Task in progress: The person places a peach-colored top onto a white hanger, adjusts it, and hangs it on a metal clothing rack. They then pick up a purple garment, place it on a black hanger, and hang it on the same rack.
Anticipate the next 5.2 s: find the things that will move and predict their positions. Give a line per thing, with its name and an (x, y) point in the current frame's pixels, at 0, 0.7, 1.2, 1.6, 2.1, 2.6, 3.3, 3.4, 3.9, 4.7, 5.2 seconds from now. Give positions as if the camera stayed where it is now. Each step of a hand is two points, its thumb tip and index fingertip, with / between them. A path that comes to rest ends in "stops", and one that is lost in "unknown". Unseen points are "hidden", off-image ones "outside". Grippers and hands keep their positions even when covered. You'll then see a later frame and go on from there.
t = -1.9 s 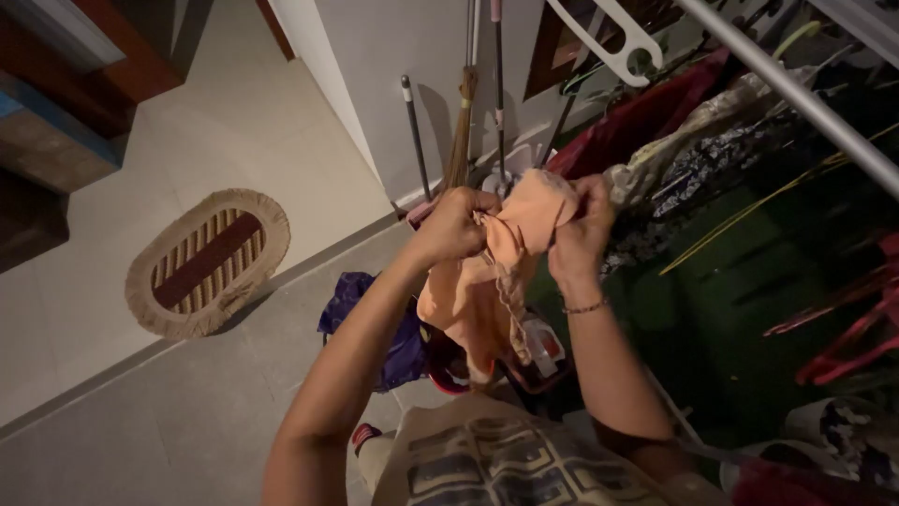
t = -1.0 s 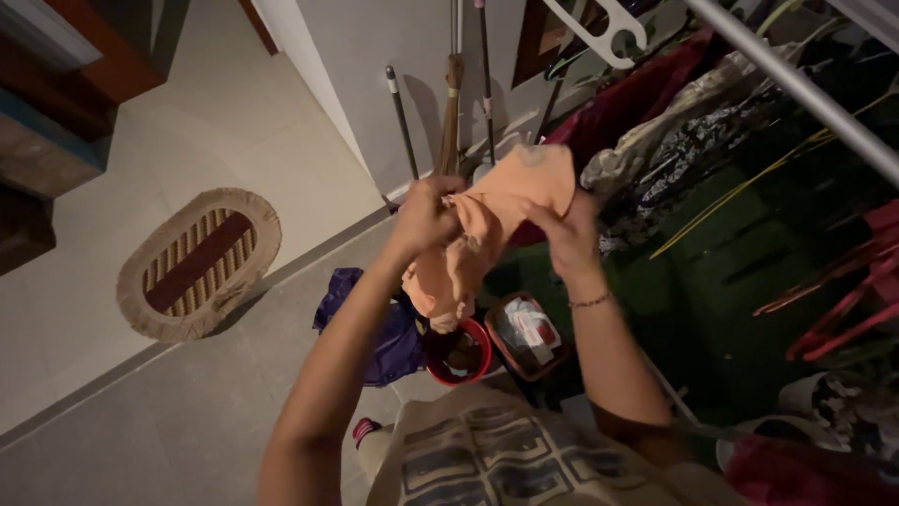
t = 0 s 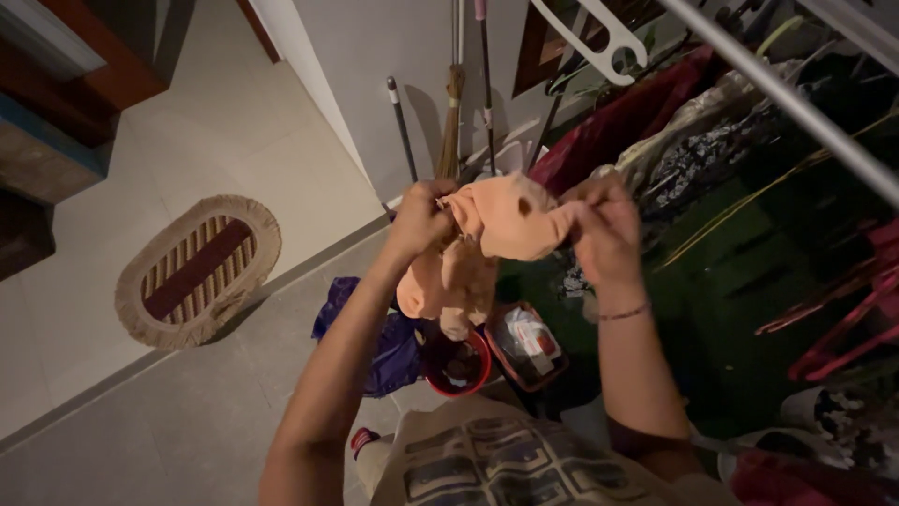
peach embroidered top: (471, 246) (464, 238) (456, 247) (447, 258) (443, 274) (449, 254) (464, 222) (471, 220) (455, 243) (459, 225) (482, 200)
white plastic hanger: (582, 24) (582, 24) (582, 24) (582, 24) (582, 24) (582, 24) (582, 24) (582, 24) (582, 24) (582, 24) outside
left hand: (450, 214)/(464, 208) (451, 184)/(462, 187) (463, 192)/(464, 200) (452, 203)/(452, 207) (460, 215)/(465, 216) (424, 185)/(426, 188) (400, 180)/(409, 183) (403, 188)/(412, 173) (458, 200)/(465, 205) (462, 132)/(466, 159) (504, 100)/(496, 129)
right hand: (580, 204)/(596, 206) (536, 209)/(531, 207) (508, 222)/(524, 189) (531, 185)/(558, 184) (485, 227)/(476, 216) (501, 240)/(507, 240) (584, 145)/(580, 140) (584, 152)/(577, 144) (486, 191)/(476, 191) (544, 120)/(557, 92) (591, 66)/(597, 55)

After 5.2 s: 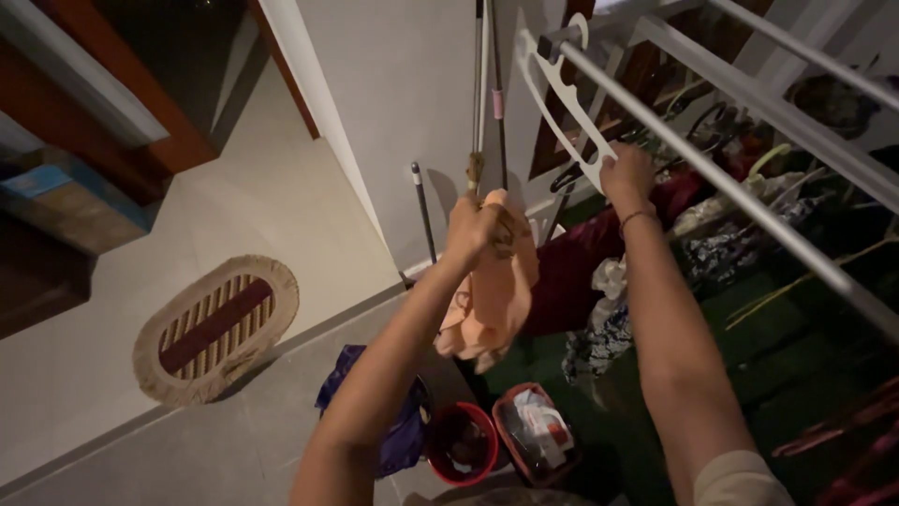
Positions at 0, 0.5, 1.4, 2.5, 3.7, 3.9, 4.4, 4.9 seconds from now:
peach embroidered top: (492, 281) (495, 287) (411, 298) (354, 344) (421, 326) (419, 327) (415, 371) (434, 354)
white plastic hanger: (566, 101) (568, 95) (481, 135) (452, 374) (436, 378) (407, 413) outside (340, 474)
left hand: (515, 194)/(509, 216) (498, 201)/(505, 226) (404, 210)/(428, 231) (353, 221)/(342, 201) (435, 239)/(445, 240) (446, 253)/(445, 248) (455, 262)/(439, 264) (404, 281)/(389, 292)
right hand: (604, 157)/(609, 147) (609, 119)/(608, 124) (557, 256)/(558, 247) (612, 360)/(600, 346) (576, 307)/(569, 295) (570, 302)/(566, 293) (490, 314)/(491, 314) (534, 279)/(496, 273)

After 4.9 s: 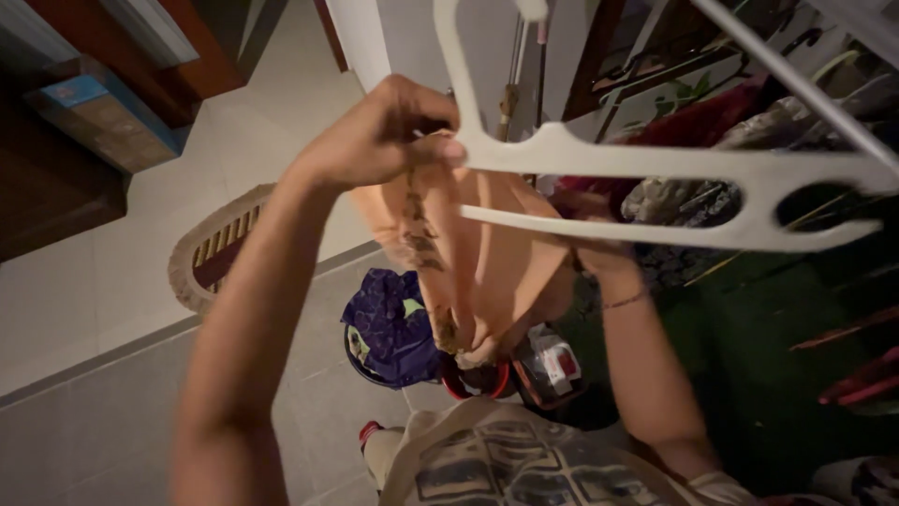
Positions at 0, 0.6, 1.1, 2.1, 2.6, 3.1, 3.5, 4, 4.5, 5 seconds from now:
peach embroidered top: (475, 253) (479, 238) (481, 241) (501, 235) (593, 235) (650, 235) (656, 238) (665, 236) (666, 240) (662, 235)
white plastic hanger: (513, 162) (486, 157) (491, 174) (544, 178) (671, 171) (745, 149) (741, 165) (766, 178) stops
left hand: (466, 155)/(449, 166) (420, 136)/(438, 138) (423, 156)/(435, 154) (486, 203)/(501, 173) (590, 165)/(598, 153) (649, 162)/(670, 128) (645, 178)/(654, 159) (622, 219)/(625, 207) (591, 252)/(597, 240) (597, 245)/(597, 244)
right hand: (574, 197)/(537, 187) (684, 163)/(673, 140) (666, 141)/(667, 141) (605, 177)/(616, 160) (712, 194)/(718, 188) (782, 184)/(787, 182) (776, 196)/(778, 194) (755, 227)/(798, 207) (793, 263)/(816, 257) (720, 275)/(737, 280)

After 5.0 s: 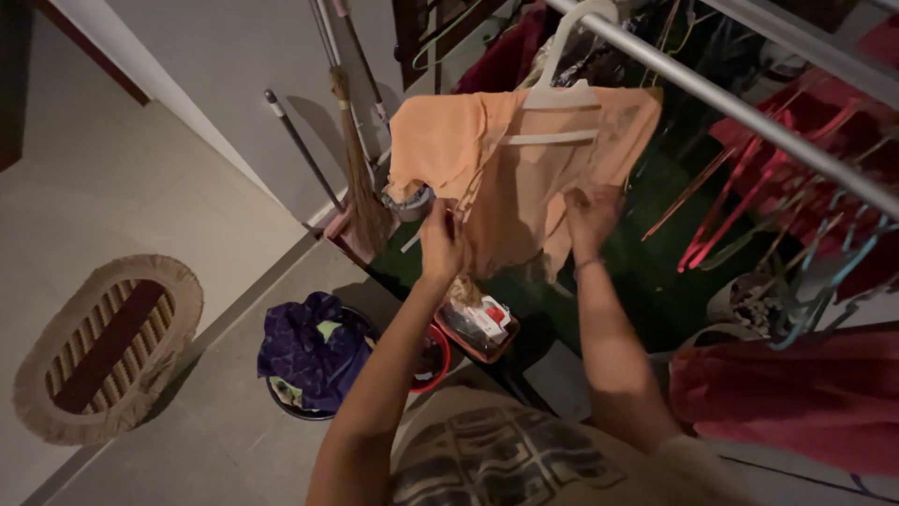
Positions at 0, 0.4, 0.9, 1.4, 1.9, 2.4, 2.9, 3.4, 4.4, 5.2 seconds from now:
left hand: (456, 208)/(457, 207) (456, 232)/(455, 229) (461, 223)/(457, 229) (452, 245)/(446, 245) (443, 246)/(443, 248) (463, 256)/(467, 254) (478, 260)/(482, 259) (477, 267)/(481, 250) (493, 269)/(478, 270) (514, 280)/(501, 276)
right hand: (574, 191)/(589, 190) (563, 163)/(595, 171) (593, 168)/(599, 173) (555, 240)/(555, 226) (543, 271)/(532, 237) (531, 247)/(527, 247) (529, 248)/(513, 248) (520, 257)/(512, 256) (540, 273)/(536, 276) (522, 265)/(521, 270)

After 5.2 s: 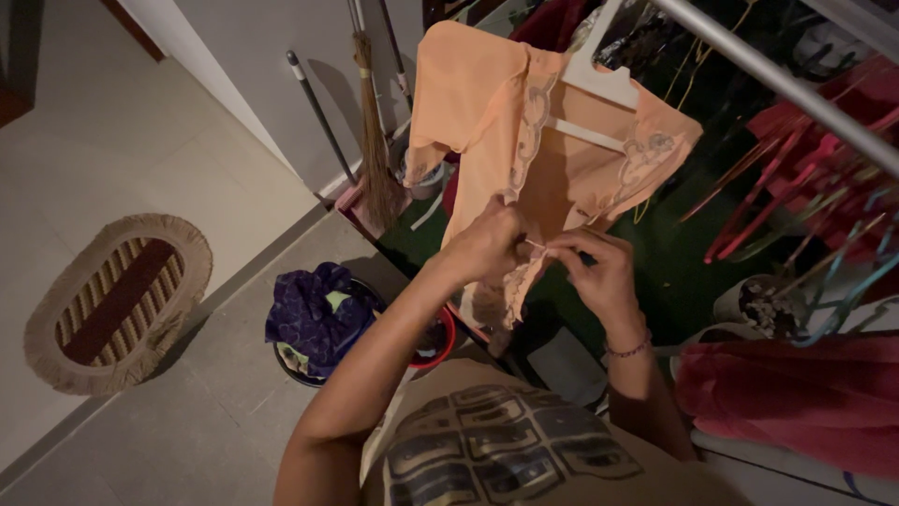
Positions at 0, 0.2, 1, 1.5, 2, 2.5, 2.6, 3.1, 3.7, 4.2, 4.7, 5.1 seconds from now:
peach embroidered top: (534, 162) (534, 162) (533, 159) (536, 157) (528, 155) (526, 155) (527, 155) (533, 151) (537, 147) (542, 150) (553, 153) (560, 149)
left hand: (536, 258)/(522, 254) (532, 259)/(519, 255) (529, 261)/(521, 257) (531, 264)/(525, 254) (548, 255)/(540, 230) (554, 255)/(548, 232) (550, 252)/(548, 240) (535, 246)/(535, 245) (539, 248)/(538, 244) (534, 252)/(540, 246) (542, 270)/(542, 265) (559, 268)/(558, 264)
right hand: (546, 243)/(544, 248) (545, 246)/(544, 249) (544, 245)/(545, 245) (546, 243)/(547, 243) (560, 236)/(564, 231) (559, 235)/(561, 231) (559, 233)/(561, 228) (538, 248)/(546, 258) (532, 262)/(538, 255) (547, 260)/(550, 258) (558, 276)/(562, 274) (563, 269)/(566, 268)

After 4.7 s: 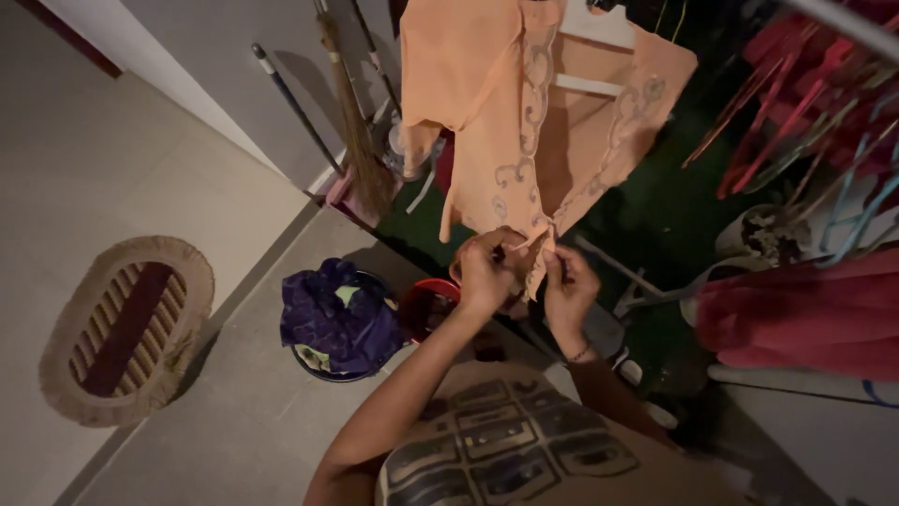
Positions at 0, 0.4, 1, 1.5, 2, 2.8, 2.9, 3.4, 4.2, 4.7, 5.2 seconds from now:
left hand: (528, 249)/(528, 244) (545, 246)/(542, 242) (548, 242)/(546, 238) (547, 243)/(546, 238) (537, 246)/(544, 243) (532, 236)/(537, 221) (534, 239)/(539, 222) (510, 253)/(503, 245) (528, 263)/(522, 256) (537, 264)/(535, 261) (540, 261)/(538, 258)
right hand: (547, 251)/(551, 249) (550, 246)/(553, 244) (550, 245)/(552, 239) (553, 249)/(554, 242) (546, 252)/(547, 250) (540, 244)/(539, 234) (523, 243)/(525, 230) (545, 257)/(550, 255) (545, 267)/(545, 266) stops

